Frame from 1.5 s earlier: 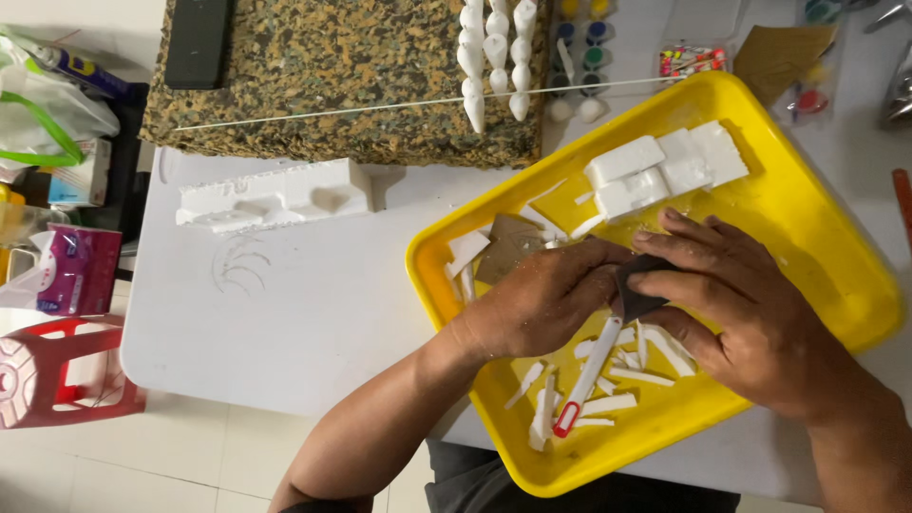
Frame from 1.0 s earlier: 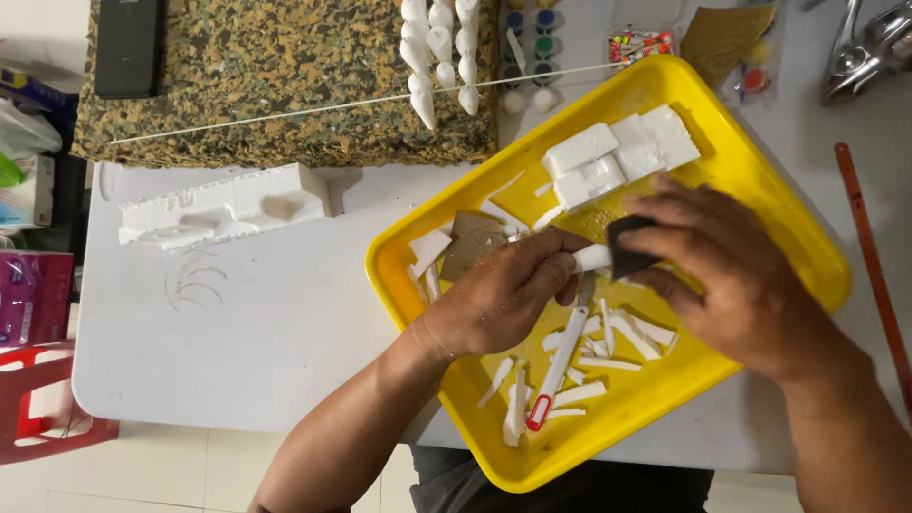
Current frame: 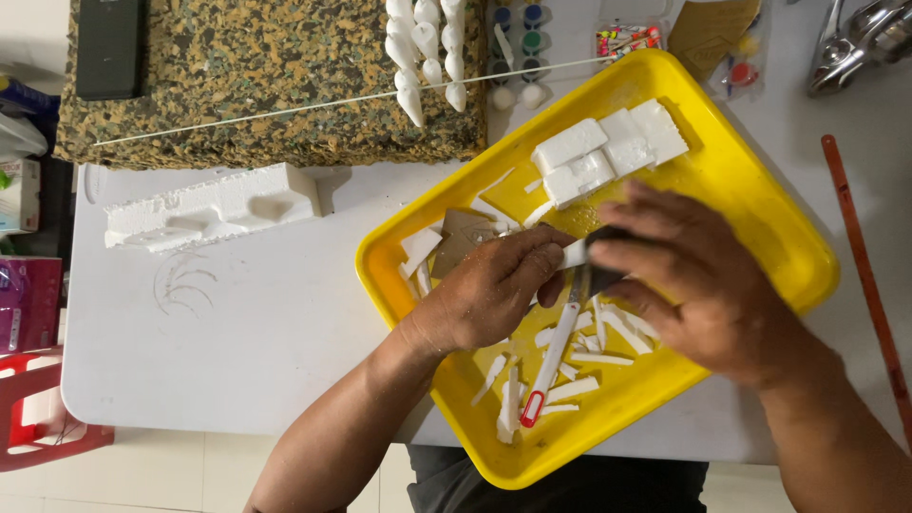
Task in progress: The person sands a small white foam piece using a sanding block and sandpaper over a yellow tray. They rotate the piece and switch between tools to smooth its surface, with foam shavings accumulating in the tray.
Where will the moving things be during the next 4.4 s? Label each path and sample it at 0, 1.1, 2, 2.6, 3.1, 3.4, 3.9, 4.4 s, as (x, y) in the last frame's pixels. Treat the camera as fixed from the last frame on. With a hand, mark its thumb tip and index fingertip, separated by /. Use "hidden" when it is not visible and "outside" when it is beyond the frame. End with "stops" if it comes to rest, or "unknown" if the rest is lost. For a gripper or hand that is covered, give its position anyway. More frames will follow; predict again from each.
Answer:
dark sandpaper piece: (608, 256) (643, 229) (634, 230) (618, 245) (635, 248) (653, 236) (600, 260) (617, 249)
left hand: (558, 247)/(569, 273) (557, 250)/(578, 247) (562, 256)/(580, 247) (571, 267)/(587, 256) (574, 254)/(606, 229) (576, 271)/(596, 236) (568, 274)/(583, 244) (560, 271)/(583, 242)
right hand: (607, 290)/(598, 244) (644, 257)/(630, 214) (632, 266)/(626, 216) (617, 281)/(607, 231) (625, 275)/(623, 236) (638, 262)/(643, 212) (597, 288)/(587, 246) (620, 289)/(609, 240)

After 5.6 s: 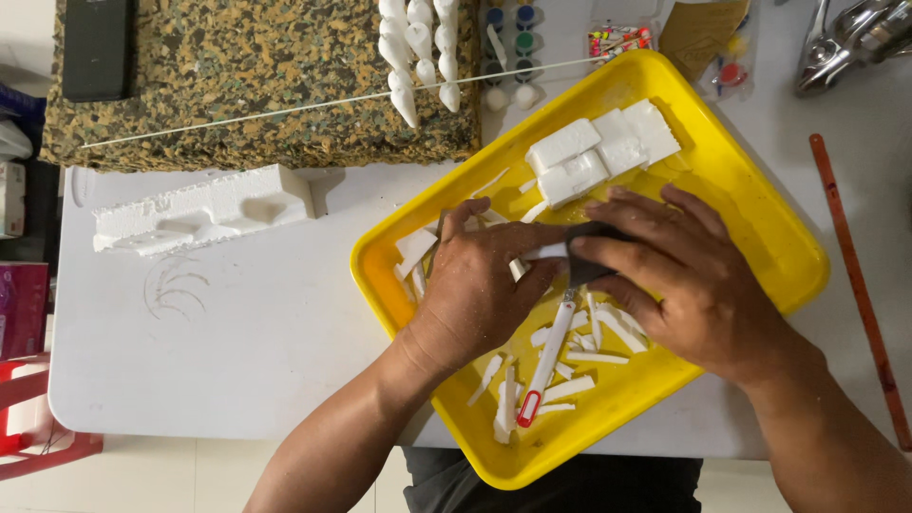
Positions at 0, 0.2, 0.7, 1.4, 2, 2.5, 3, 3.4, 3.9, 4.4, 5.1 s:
small white tapered foam piece: (553, 251) (570, 246) (569, 245) (570, 241) (568, 244) (566, 245) (565, 246) (559, 247) (566, 243) (569, 246) (577, 249)
dark sandpaper piece: (591, 254) (644, 224) (628, 231) (619, 235) (602, 245) (582, 255) (596, 246) (587, 252) (616, 233) (637, 220) (661, 238)
left hand: (555, 265)/(573, 233) (556, 264)/(573, 231) (563, 261)/(571, 229) (560, 257)/(568, 232) (564, 247)/(568, 262) (558, 244)/(547, 282) (552, 240)/(552, 287) (553, 237)/(547, 295) (545, 229)/(546, 303) (547, 231)/(537, 308) (555, 238)/(562, 287)
right hand: (592, 279)/(578, 244) (636, 251)/(633, 208) (619, 264)/(620, 214) (620, 261)/(609, 225) (602, 277)/(597, 232) (591, 275)/(578, 241) (600, 269)/(592, 235) (594, 272)/(581, 236) (620, 265)/(614, 212) (630, 250)/(629, 201) (681, 283)/(656, 198)

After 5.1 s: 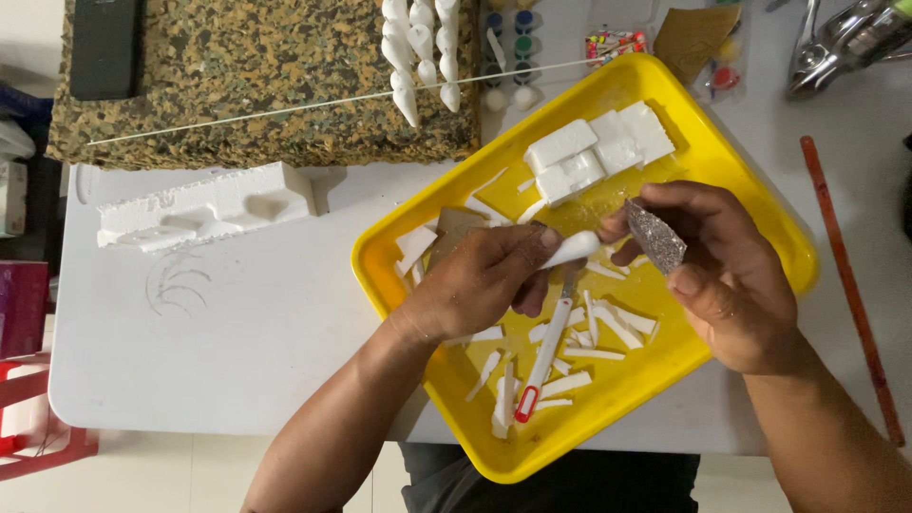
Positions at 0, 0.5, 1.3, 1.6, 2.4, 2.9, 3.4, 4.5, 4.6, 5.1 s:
small white tapered foam piece: (574, 248) (576, 257) (570, 244) (547, 252) (570, 242) (563, 239) (535, 245) (570, 239) (571, 241) (555, 248)
dark sandpaper piece: (656, 237) (660, 257) (615, 237) (584, 257) (630, 227) (602, 243) (580, 248) (644, 211) (616, 229) (582, 248)
left hand: (553, 237)/(560, 286) (557, 236)/(577, 256) (561, 256)/(565, 246) (554, 263)/(552, 266) (558, 258)/(564, 233) (559, 244)/(562, 248) (546, 245)/(548, 272) (549, 236)/(552, 272) (554, 237)/(553, 276) (552, 236)/(550, 281)
right hand: (675, 280)/(651, 199) (696, 277)/(645, 202) (612, 265)/(602, 211) (585, 277)/(576, 236) (610, 263)/(618, 204) (594, 276)/(593, 222) (584, 272)/(575, 229) (633, 235)/(636, 186) (605, 259)/(605, 202) (591, 260)/(574, 232)

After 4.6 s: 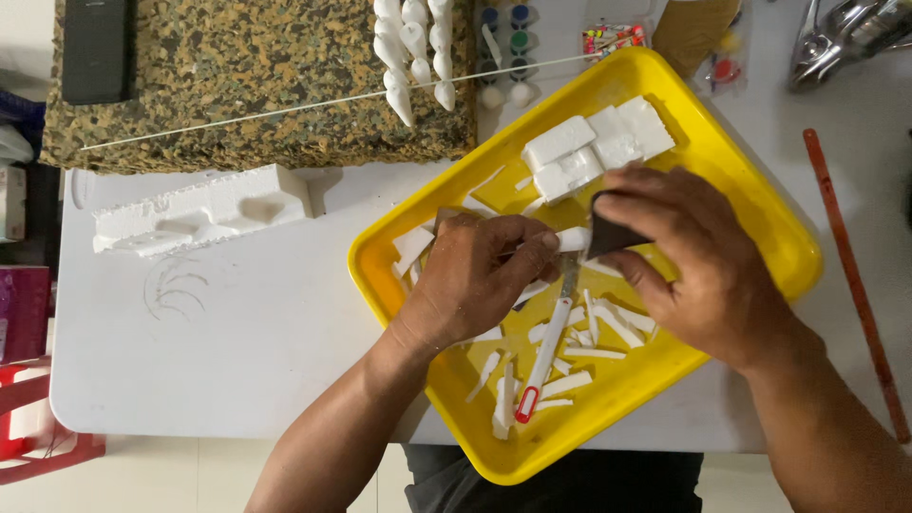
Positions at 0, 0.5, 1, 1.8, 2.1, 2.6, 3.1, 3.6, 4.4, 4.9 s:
small white tapered foam piece: (569, 239) (552, 248) (552, 246) (551, 244) (559, 240) (556, 244) (541, 248) (553, 239) (582, 258) (575, 258)
dark sandpaper piece: (614, 227) (579, 246) (575, 245) (578, 247) (625, 217) (593, 241) (573, 249) (599, 232) (649, 230) (643, 245)
left hand: (551, 236)/(551, 275) (549, 236)/(548, 280) (541, 233)/(543, 284) (544, 228)/(547, 278) (539, 227)/(543, 288) (544, 225)/(546, 290) (541, 222)/(544, 285) (536, 220)/(543, 284) (557, 257)/(588, 253) (558, 258)/(583, 247)
right hand: (604, 257)/(603, 200) (589, 259)/(571, 231) (584, 263)/(566, 228) (586, 262)/(572, 223) (617, 250)/(620, 192) (594, 270)/(586, 220) (579, 258)/(567, 230) (603, 253)/(596, 207) (638, 257)/(636, 200) (631, 268)/(629, 216)

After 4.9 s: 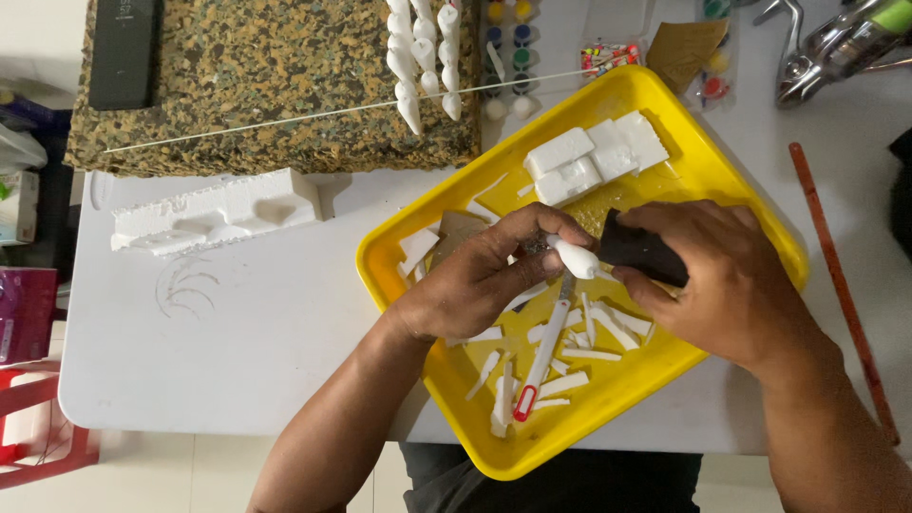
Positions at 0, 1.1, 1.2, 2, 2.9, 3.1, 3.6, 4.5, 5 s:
small white tapered foam piece: (576, 258) (592, 286) (591, 284) (582, 254) (580, 253) (580, 255) (570, 255) (574, 254) (577, 253)
dark sandpaper piece: (640, 249) (694, 286) (702, 282) (651, 250) (640, 239) (649, 245) (614, 260) (611, 251) (623, 237)
left hand: (559, 257)/(583, 248) (590, 290)/(600, 276) (584, 286)/(598, 272) (565, 262)/(587, 243) (561, 264)/(583, 243) (564, 265)/(583, 247) (558, 266)/(572, 258) (561, 261)/(585, 243) (562, 256)/(586, 244)
right hand: (628, 272)/(626, 222) (607, 302)/(632, 255) (617, 288)/(638, 254) (616, 279)/(654, 207) (606, 260)/(616, 245) (606, 270)/(627, 250) (582, 281)/(583, 267) (587, 280)/(596, 257) (595, 263)/(608, 241)

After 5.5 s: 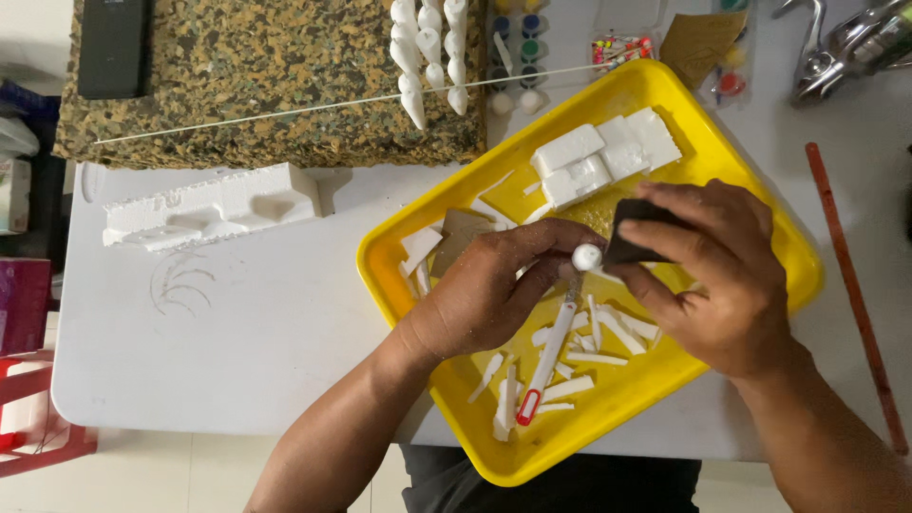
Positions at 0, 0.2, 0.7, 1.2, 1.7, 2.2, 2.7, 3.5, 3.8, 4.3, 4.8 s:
dark sandpaper piece: (641, 232) (640, 251) (646, 255) (631, 262) (622, 260) (658, 252) (631, 266) (645, 246) (674, 218) (625, 251) (641, 231)
left hand: (563, 260)/(595, 247) (569, 258)/(595, 244) (573, 262)/(588, 248) (567, 257)/(588, 241) (559, 253)/(586, 240) (564, 255)/(598, 242) (576, 277)/(596, 249) (570, 258)/(589, 232) (569, 259)/(591, 228) (565, 258)/(590, 242) (571, 268)/(590, 222)
right hand: (611, 258)/(628, 228) (609, 292)/(637, 248) (621, 286)/(637, 233) (614, 300)/(613, 258) (598, 295)/(607, 264) (628, 285)/(651, 240) (601, 293)/(614, 268) (608, 277)/(626, 242) (642, 236)/(662, 201) (597, 281)/(601, 253) (611, 253)/(621, 221)

